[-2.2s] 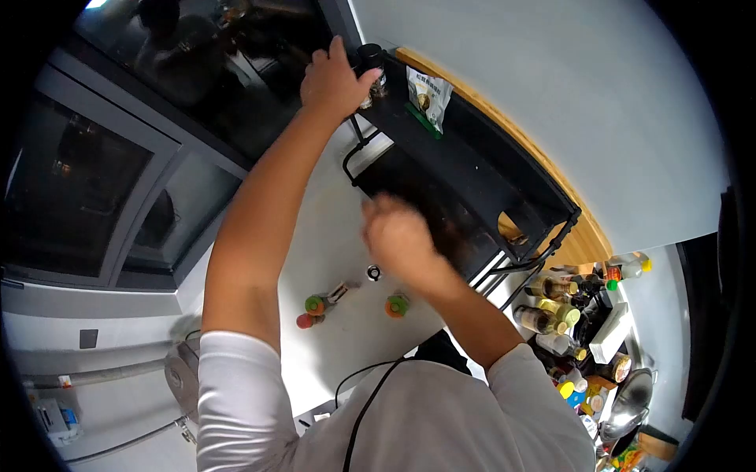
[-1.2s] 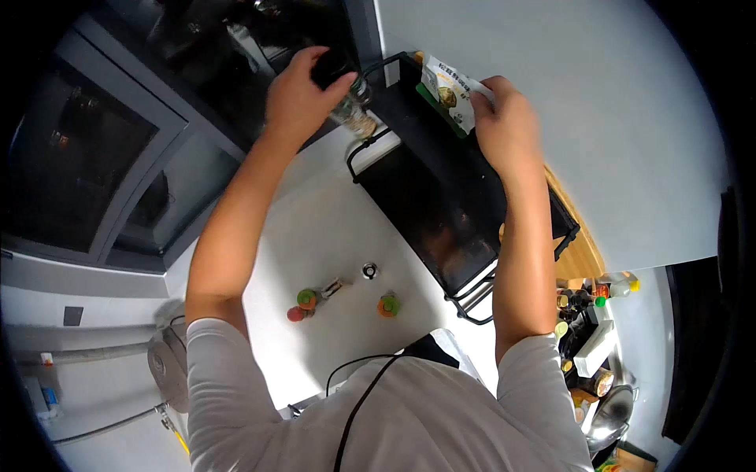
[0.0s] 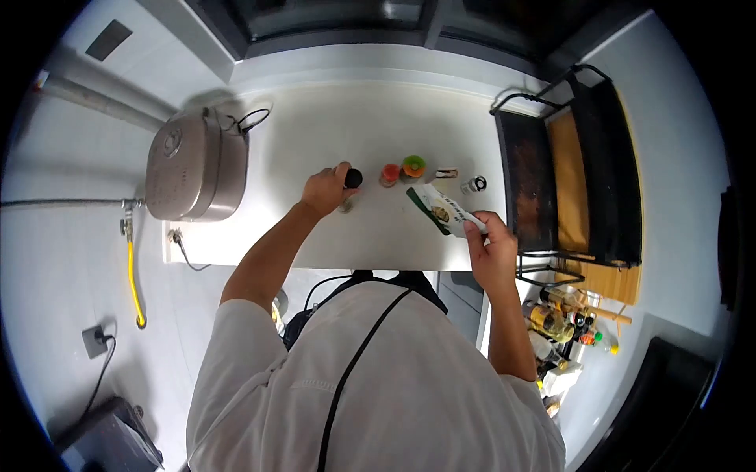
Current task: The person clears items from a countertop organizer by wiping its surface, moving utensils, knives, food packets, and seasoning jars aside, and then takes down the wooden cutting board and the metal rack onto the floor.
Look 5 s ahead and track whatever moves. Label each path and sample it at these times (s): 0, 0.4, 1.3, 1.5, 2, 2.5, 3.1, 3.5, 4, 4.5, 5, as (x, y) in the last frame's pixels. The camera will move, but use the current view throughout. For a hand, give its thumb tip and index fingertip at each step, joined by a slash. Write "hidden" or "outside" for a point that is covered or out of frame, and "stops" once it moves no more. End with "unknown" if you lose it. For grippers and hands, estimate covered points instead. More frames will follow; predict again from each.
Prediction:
white and green food packet: (441, 211) (439, 236) (465, 232) (466, 234) (370, 256) (263, 327) (246, 333) hidden hidden hidden hidden
spice jar with green and orange lid: (477, 222) (477, 222) (477, 222) (477, 222) (477, 222) (477, 222) (477, 222) (477, 222) (477, 222) (476, 221) (466, 268)
left hand: (356, 191)/(345, 167) (356, 204)/(352, 167) (355, 212)/(342, 166) (361, 208)/(352, 166) (350, 275)/(341, 242) (259, 341)/(255, 331) (237, 387)/(238, 384) (229, 365)/(228, 360) (304, 282)/(302, 269) (351, 227)/(323, 188) (351, 217)/(340, 198)
right hand: (467, 223)/(472, 218) (463, 250)/(468, 244) (489, 241)/(490, 236) (490, 243)/(490, 240) (389, 257)/(384, 250) (258, 331)/(255, 322) (244, 328)/(241, 320) (272, 328)/(271, 319) (451, 279)/(467, 270) (466, 227)/(484, 212) (450, 272)/(473, 263)

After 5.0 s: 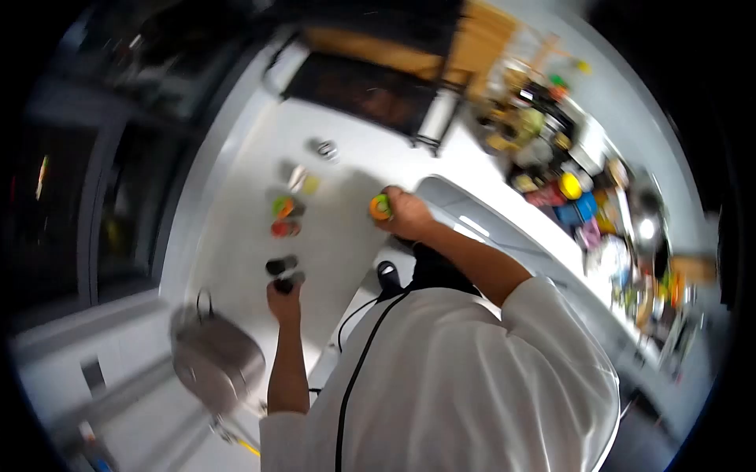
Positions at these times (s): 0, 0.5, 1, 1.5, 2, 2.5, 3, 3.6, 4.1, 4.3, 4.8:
black-capped glass spice grinder: (287, 283) (414, 263) (575, 256) (586, 245) (591, 247) (592, 246) (617, 230) (594, 187) hidden hidden hidden
spice jar with green and orange lid: (382, 208) (515, 272) (610, 303) (622, 289) stops
left hand: (299, 281)/(280, 280) (415, 269)/(412, 248) (566, 261)/(571, 243) (576, 247)/(581, 232) (577, 252)/(584, 230) (553, 257)/(553, 239) (529, 255)/(524, 240) (519, 250)/(513, 235) (444, 236)/(428, 224) (335, 217)/(314, 205) (304, 190)/(293, 180)
right hand: (380, 224)/(386, 196) (499, 279)/(520, 268) (602, 297)/(609, 303) (612, 286)/(622, 290) (610, 285)/(623, 291) (590, 268)/(606, 258) (615, 231)/(625, 224) (601, 189)/(600, 181) (618, 178)/(624, 170) (495, 193)/(492, 169) (329, 163)/(324, 142)

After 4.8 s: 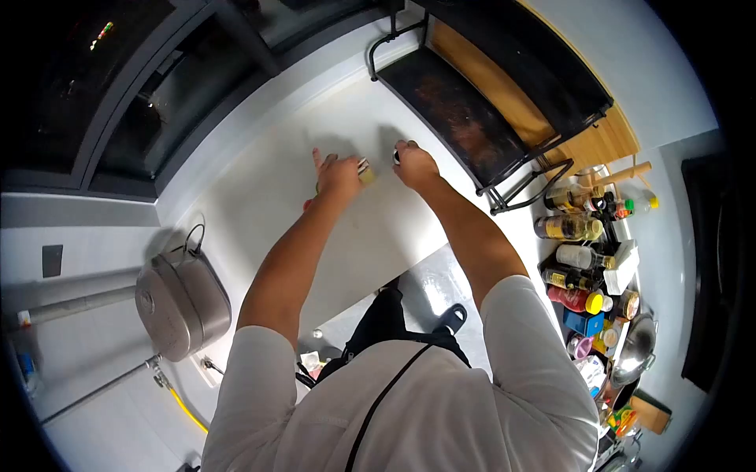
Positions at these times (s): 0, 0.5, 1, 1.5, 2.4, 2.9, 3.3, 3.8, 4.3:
black-capped glass spice grinder: (294, 243) (294, 243) (294, 243) (294, 243) (294, 243) (294, 243) (294, 243) (295, 241) (331, 253)
spice jar with green and orange lid: (329, 188) (329, 188) (329, 188) (329, 188) (329, 188) (329, 188) (329, 188) (329, 188) (391, 217)
small yellowish seasoning box: (364, 172) (484, 282) (561, 326) (572, 342) (584, 335) stops
small silver-topped glass shaker: (399, 156) (531, 322) (573, 371) (588, 372) (597, 357) stops
left hand: (360, 182)/(354, 166) (484, 289)/(491, 273) (558, 332)/(565, 324) (570, 348)/(579, 340) (575, 349)/(584, 332) (571, 354)/(577, 341) (434, 280)/(422, 261) (302, 246)/(285, 230) (339, 257)/(331, 235)
right hand: (397, 168)/(401, 145) (527, 327)/(541, 317) (569, 372)/(579, 371) (585, 369)/(592, 372) (590, 358)/(601, 361) (577, 375)/(587, 374) (538, 344)/(547, 333) (344, 209)/(333, 173) (391, 233)/(399, 206)

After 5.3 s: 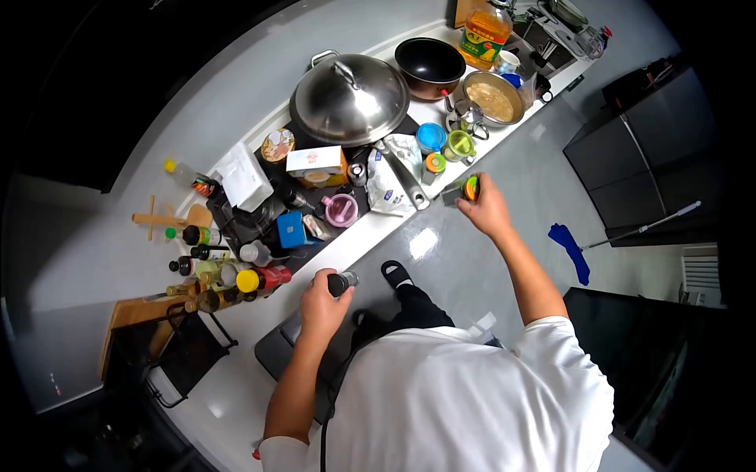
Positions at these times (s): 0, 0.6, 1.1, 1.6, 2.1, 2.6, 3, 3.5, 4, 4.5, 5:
black-capped glass spice grinder: (343, 282) (404, 152) (431, 123) (437, 111) (449, 107) (415, 109) (408, 116) (409, 120) hidden hidden hidden
spice jar with green and orange lid: (465, 190) (433, 102) (430, 103) stops
left hand: (351, 290)/(332, 272) (420, 159)/(401, 135) (447, 121)/(429, 106) (455, 111)/(434, 87) (460, 112)/(431, 74) (412, 108)/(389, 92) (384, 154)/(362, 146) (372, 180)/(353, 172) (323, 324)/(308, 324) (312, 436)/(303, 439) (323, 468)/(323, 471)
right hand: (460, 201)/(476, 178) (441, 109)/(441, 90) (430, 104)/(422, 97) (451, 103)/(434, 84) (467, 109)/(449, 89) (424, 110)/(419, 93) (417, 115)/(416, 103) (418, 119)/(411, 103) (417, 117)/(410, 99) (305, 376)/(279, 367) (260, 456)/(240, 465)

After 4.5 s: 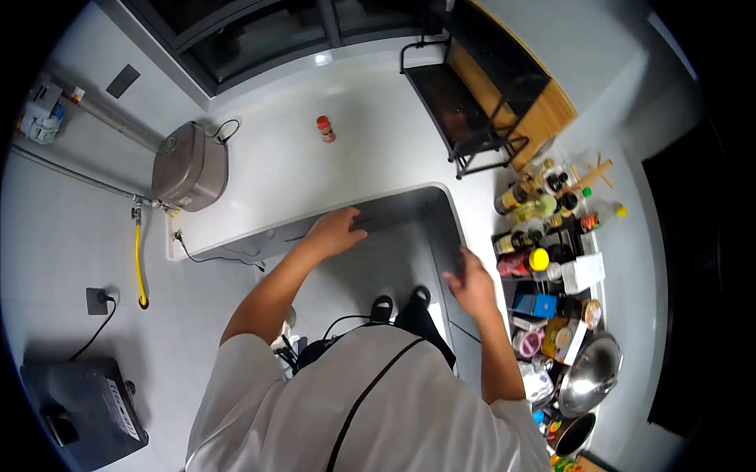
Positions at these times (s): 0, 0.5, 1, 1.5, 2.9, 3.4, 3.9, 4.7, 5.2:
small red-capped spice jar: (325, 129) (321, 124) (327, 134) (448, 262) (505, 462) (517, 463) hidden hidden hidden
black two-tier metal rack: (478, 94) (478, 94) (478, 94) (478, 94) (478, 94) (478, 94) (478, 94) (474, 82) (469, 81)
left hand: (363, 234)/(355, 213) (303, 212)/(290, 203) (299, 193)/(289, 185) (327, 188)/(331, 175) (505, 337)/(516, 325) (507, 268)/(503, 255) (478, 151)/(473, 145) (497, 116)/(489, 111) (488, 111)/(479, 112)
right hand: (448, 275)/(464, 251) (329, 131)/(327, 101) (334, 131)/(333, 125) (446, 261)/(463, 254) (507, 457)/(511, 467) outside (569, 274)/(588, 270) (498, 140)/(492, 144) (478, 140)/(474, 145)

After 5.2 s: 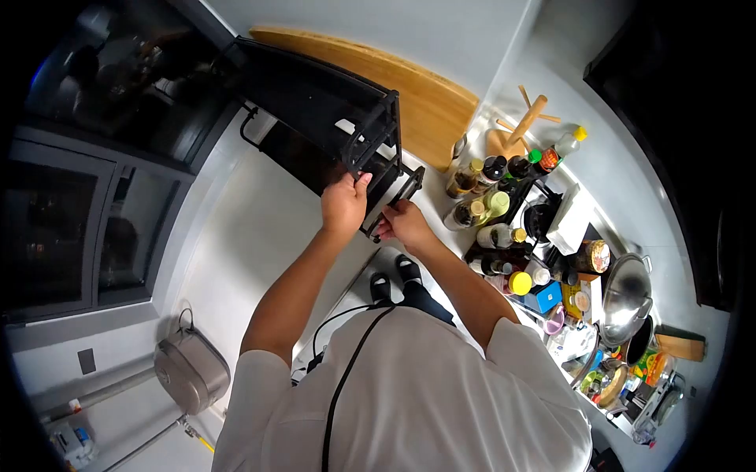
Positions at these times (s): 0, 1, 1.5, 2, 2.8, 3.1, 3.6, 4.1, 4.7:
black two-tier metal rack: (325, 130) (297, 175) (303, 177) (303, 177) (303, 177) (303, 177) (303, 177) (303, 177) hidden
large wooden cutting board: (390, 92) (390, 92) (365, 85) (375, 96) (364, 93) (351, 80) (319, 76) (159, 86) (286, 395)
left hand: (368, 174)/(359, 178) (333, 220)/(329, 225) (264, 219)/(250, 207) (368, 72)/(377, 49) (331, 63)/(333, 49) (300, 52)/(294, 36) unknown
right hand: (383, 206)/(382, 213) (351, 255)/(354, 258) (442, 106)/(444, 78) (450, 105)/(441, 84) (432, 126)/(443, 106) (424, 128)/(438, 114) unknown

